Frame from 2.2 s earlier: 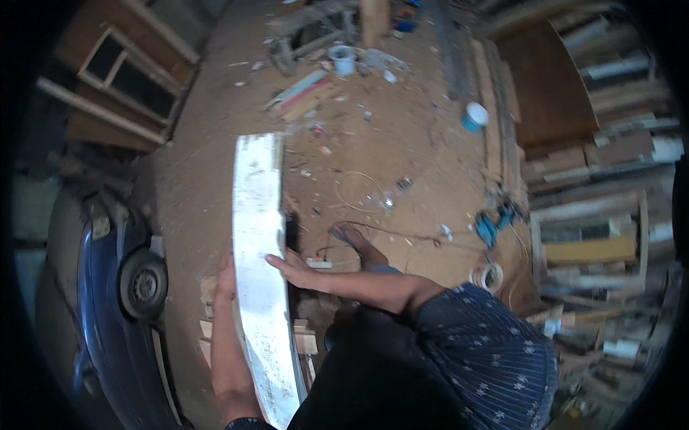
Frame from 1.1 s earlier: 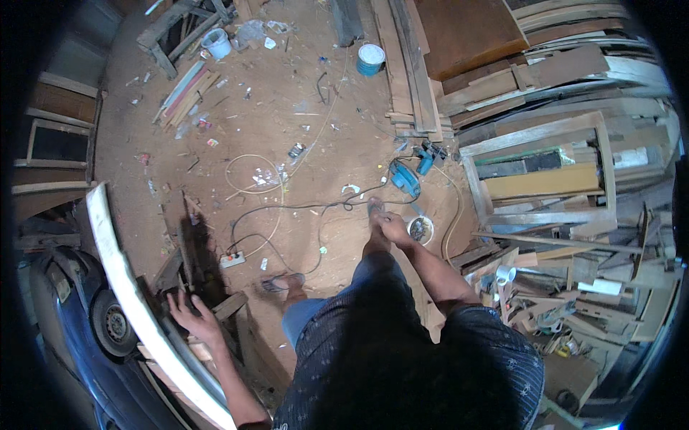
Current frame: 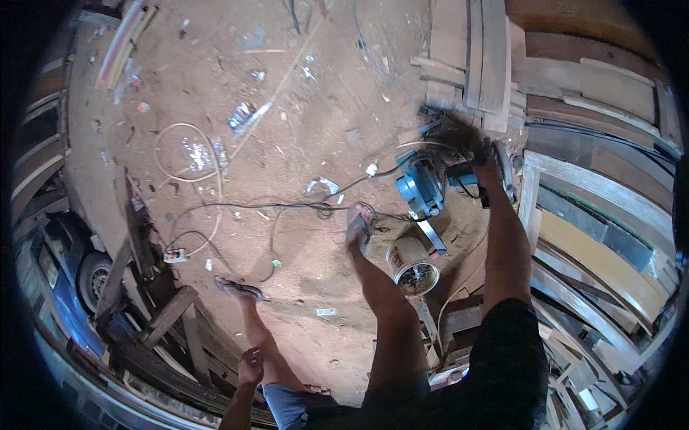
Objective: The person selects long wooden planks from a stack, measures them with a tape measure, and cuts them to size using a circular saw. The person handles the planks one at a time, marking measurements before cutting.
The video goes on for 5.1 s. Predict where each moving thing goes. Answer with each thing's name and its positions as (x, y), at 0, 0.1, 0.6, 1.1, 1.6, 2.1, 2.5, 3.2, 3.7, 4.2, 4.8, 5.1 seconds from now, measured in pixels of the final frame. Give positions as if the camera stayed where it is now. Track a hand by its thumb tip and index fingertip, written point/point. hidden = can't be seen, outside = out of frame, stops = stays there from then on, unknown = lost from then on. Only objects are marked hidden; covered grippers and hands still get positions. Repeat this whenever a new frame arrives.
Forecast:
long white wooden plank: (81, 360) (81, 360) (81, 360) (81, 360) (81, 360) (81, 360) (81, 360) (99, 356) (104, 371) (108, 375) (113, 377) (118, 375)
teal circular saw: (479, 172) (491, 182) (116, 422) hidden hidden hidden hidden hidden hidden hidden hidden hidden
left hand: (260, 354)/(257, 349) (251, 356)/(249, 350) (147, 386)/(143, 374) (89, 384)/(87, 380) (92, 363)/(114, 367) unknown
right hand: (467, 163)/(476, 148) (502, 182)/(516, 169) (134, 383)/(135, 361) unknown

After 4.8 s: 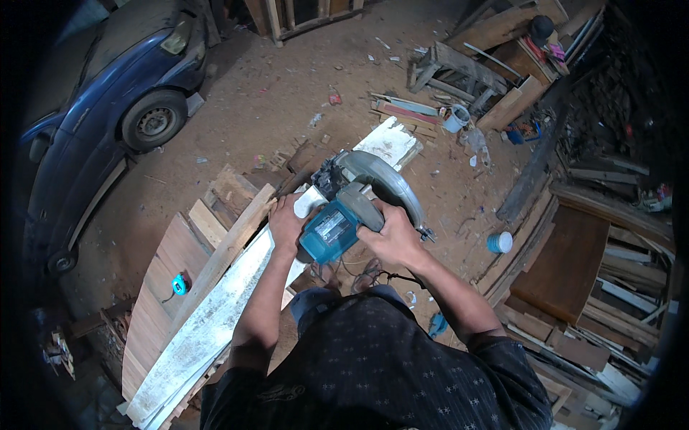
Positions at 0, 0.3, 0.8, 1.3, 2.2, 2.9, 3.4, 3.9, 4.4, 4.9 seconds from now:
long white wooden plank: (248, 271) (244, 274) (273, 261) (240, 270) (240, 269) (277, 270) (246, 276) (246, 281) (239, 284) (233, 291)
teal circular saw: (353, 206) (343, 197) (333, 178) (380, 218) (472, 260) (460, 255) (416, 244) (379, 237) (369, 226) (356, 212)
left hand: (319, 209)/(300, 197) (300, 205)/(297, 199) (283, 204)/(289, 199) (283, 200)/(282, 195) (317, 224)/(293, 204) (366, 185)/(355, 175) (304, 205)/(289, 200) (332, 221)/(296, 194) (329, 217)/(297, 194) (318, 216)/(298, 196)
right hand: (362, 230)/(367, 212) (349, 217)/(354, 199) (325, 192)/(332, 176) (382, 243)/(387, 221) (478, 268)/(474, 259) (466, 258)/(460, 256) (422, 272)/(425, 256) (388, 268)/(393, 252) (378, 254)/(381, 236) (362, 240)/(365, 219)

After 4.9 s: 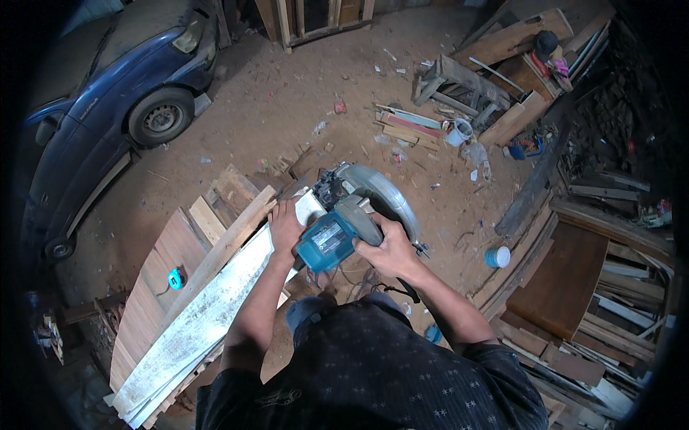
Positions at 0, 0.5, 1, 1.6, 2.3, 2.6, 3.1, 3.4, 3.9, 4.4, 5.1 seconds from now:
long white wooden plank: (228, 288) (223, 294) (227, 290) (223, 298) (238, 300) (221, 312) (217, 333) (213, 340) (194, 347) (191, 352) (216, 346)
teal circular saw: (353, 215) (343, 202) (337, 191) (326, 181) (465, 258) (466, 267) (464, 233) (349, 185) (184, 219) (189, 243) (188, 260)
left hand: (316, 219)/(297, 199) (286, 216)/(283, 212) (285, 227)/(280, 216) (279, 221)/(275, 212) (370, 202)/(354, 192) (368, 206)/(342, 173) (352, 262)/(327, 229) (330, 277)/(304, 253) (255, 308)/(233, 298) (243, 324)/(225, 318) (234, 332)/(243, 324)
right hand: (357, 243)/(361, 223) (343, 227)/(347, 209) (327, 208)/(332, 195) (314, 191)/(321, 176) (459, 263)/(460, 253) (470, 264)/(468, 257) (472, 228)/(469, 224) (363, 203)/(357, 171) (208, 247)/(205, 244) (213, 270)/(214, 266) (301, 261)/(301, 232)

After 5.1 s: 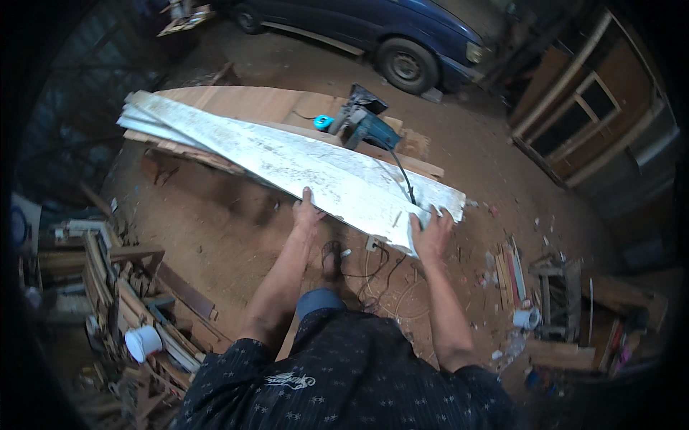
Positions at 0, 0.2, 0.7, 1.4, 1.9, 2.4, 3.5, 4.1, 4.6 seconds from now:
long white wooden plank: (289, 172) (277, 193) (276, 199) (258, 196) (246, 164) (263, 48) (295, 40) (272, 110) (214, 167)
left hand: (307, 187)/(312, 196) (305, 220)/(310, 225) (378, 316)/(380, 309) (230, 194)/(253, 187) (209, 176)/(237, 168) (161, 58)/(208, 50) (199, 154)/(214, 163) (175, 153)/(188, 155) (170, 158)/(172, 153)
right hand: (413, 219)/(433, 209) (419, 260)/(428, 251) (319, 235)/(335, 230) (407, 347)/(424, 332) (381, 316)/(394, 307) (322, 264)/(335, 254) unknown

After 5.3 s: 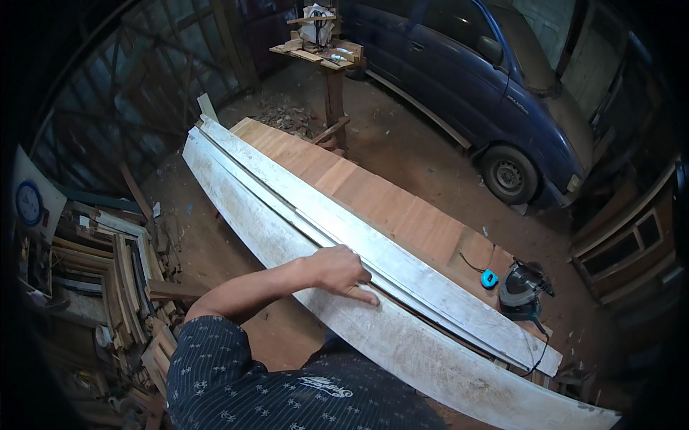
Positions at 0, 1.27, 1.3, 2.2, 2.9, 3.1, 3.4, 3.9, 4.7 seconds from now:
long white wooden plank: (339, 301) (383, 280) (382, 278) (387, 283) stops
blue and pink tape measure: (489, 279) (489, 279) (489, 279) (486, 275) (427, 285) (414, 273) (394, 256) (339, 247) (329, 232)
left hand: (374, 304)/(352, 283) (311, 186)/(302, 185) (311, 189)/(303, 186) (364, 292)/(362, 286) (411, 277)/(415, 286) (402, 266)/(402, 277) (326, 233)/(321, 236) (282, 194)/(284, 201) (254, 164)/(253, 167)
right hand: (560, 383)/(558, 384) (464, 346)/(451, 337) (458, 339)/(444, 331) (472, 276)/(479, 267) (419, 297)/(428, 281) (403, 287)/(412, 271) (389, 269)/(389, 258) (338, 243)/(339, 247) (323, 220)/(326, 229)

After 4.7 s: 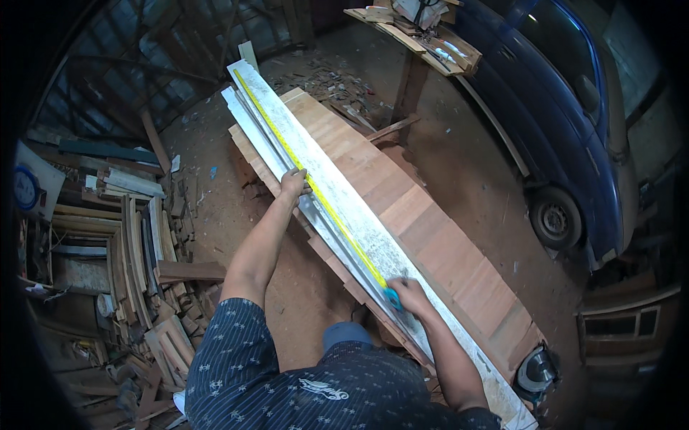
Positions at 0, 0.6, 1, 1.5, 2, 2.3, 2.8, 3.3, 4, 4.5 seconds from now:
blue and pink tape measure: (393, 298) (388, 268) (483, 380) (510, 415) (511, 411) (510, 410) (512, 415) (477, 386) (510, 385) (499, 344)
left hand: (305, 170)/(301, 169) (333, 210)/(334, 209) (428, 319)/(429, 311) (497, 398)/(503, 392) (495, 400)/(498, 391) (493, 398)/(495, 389) (486, 398)/(495, 385) (376, 269)/(376, 264) (477, 384)/(480, 369) (482, 344)/(480, 330)
right hand: (390, 283)/(389, 288) (377, 266)/(382, 268) (465, 378)/(474, 369) (497, 414)/(506, 407) (503, 411)/(510, 406) (503, 409)/(510, 406) (498, 415)/(505, 409) (479, 395)/(479, 382) (491, 385)/(488, 381) (524, 396)/(515, 397)

